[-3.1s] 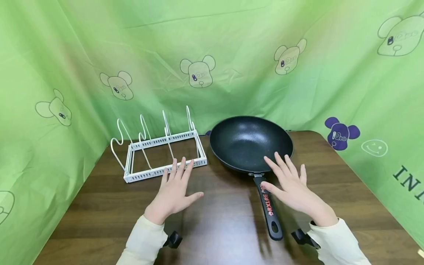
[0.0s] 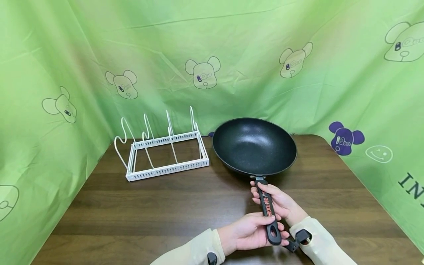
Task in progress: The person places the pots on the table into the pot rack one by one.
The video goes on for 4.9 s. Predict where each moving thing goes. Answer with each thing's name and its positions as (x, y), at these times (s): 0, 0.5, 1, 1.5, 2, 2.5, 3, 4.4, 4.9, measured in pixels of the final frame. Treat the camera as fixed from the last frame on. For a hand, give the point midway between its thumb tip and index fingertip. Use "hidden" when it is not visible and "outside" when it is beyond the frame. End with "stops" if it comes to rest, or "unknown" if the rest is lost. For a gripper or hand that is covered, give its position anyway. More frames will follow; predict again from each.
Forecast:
black wok with long handle: (254, 147) (255, 147) (253, 146) (254, 141) (257, 135) (259, 129) (261, 121) (262, 99) (261, 95)
left hand: (288, 218) (286, 217) (289, 221) (289, 223) (284, 220) (282, 214) (271, 207) (256, 200) (254, 203)
right hand: (266, 184) (267, 183) (266, 185) (267, 182) (268, 176) (268, 173) (264, 167) (253, 161) (249, 163)

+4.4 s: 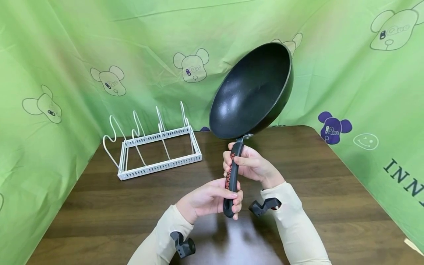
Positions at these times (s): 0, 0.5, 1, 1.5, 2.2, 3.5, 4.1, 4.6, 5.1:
black wok with long handle: (252, 93) (250, 89) (238, 86) (231, 82) (219, 82) (190, 81) (181, 84) (183, 84) (179, 86)
left hand: (248, 194) (246, 197) (235, 200) (230, 203) (221, 207) (199, 197) (191, 194) (183, 193) (180, 195)
right hand: (244, 155) (240, 158) (230, 159) (222, 161) (212, 166) (189, 158) (182, 159) (178, 156) (174, 158)

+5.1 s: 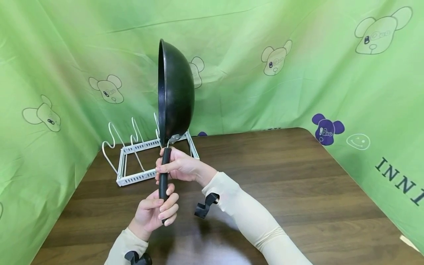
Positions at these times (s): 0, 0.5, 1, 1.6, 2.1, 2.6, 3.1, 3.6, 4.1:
black wok with long handle: (175, 93) (169, 101) (169, 111) (170, 121) stops
left hand: (177, 198) (178, 200) (180, 207) (183, 212) (185, 214) (187, 215) (188, 215) stops
right hand: (171, 162) (171, 167) (173, 175) (175, 181) (176, 183) stops

